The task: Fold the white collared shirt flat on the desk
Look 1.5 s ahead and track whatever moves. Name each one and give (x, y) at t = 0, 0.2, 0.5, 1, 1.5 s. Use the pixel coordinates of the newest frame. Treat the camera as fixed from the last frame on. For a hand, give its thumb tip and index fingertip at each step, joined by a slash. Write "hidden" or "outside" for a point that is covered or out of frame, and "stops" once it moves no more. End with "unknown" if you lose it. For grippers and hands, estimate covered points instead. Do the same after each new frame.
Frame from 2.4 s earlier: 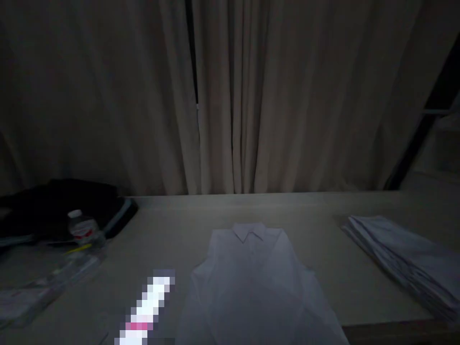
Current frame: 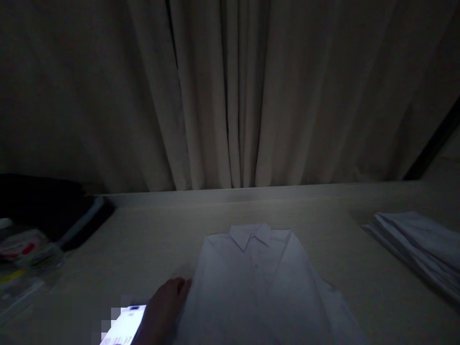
left hand: (190, 278)/(190, 287) (181, 294)/(181, 304) (166, 308)/(170, 312) (192, 336)/(182, 305) (191, 338)/(185, 302)

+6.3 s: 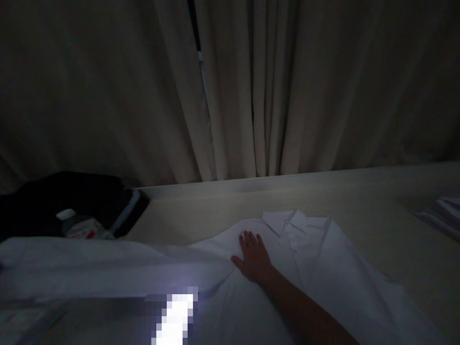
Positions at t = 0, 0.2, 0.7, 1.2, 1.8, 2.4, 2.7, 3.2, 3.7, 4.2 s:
right hand: (232, 257)/(240, 236) (233, 255)/(240, 236) (235, 251)/(240, 236) (237, 251)/(240, 236) (236, 250)/(241, 235) (236, 250)/(244, 233) (237, 249)/(246, 232) (239, 248)/(246, 231) (293, 234)/(299, 221) unknown

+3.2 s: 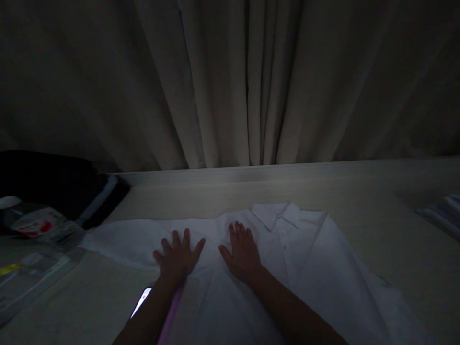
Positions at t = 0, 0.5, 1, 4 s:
left hand: (202, 241)/(185, 231) (216, 241)/(205, 227) (229, 231)/(224, 217) (215, 281)/(216, 298)
right hand: (222, 247)/(232, 226) (284, 230)/(292, 215) unknown

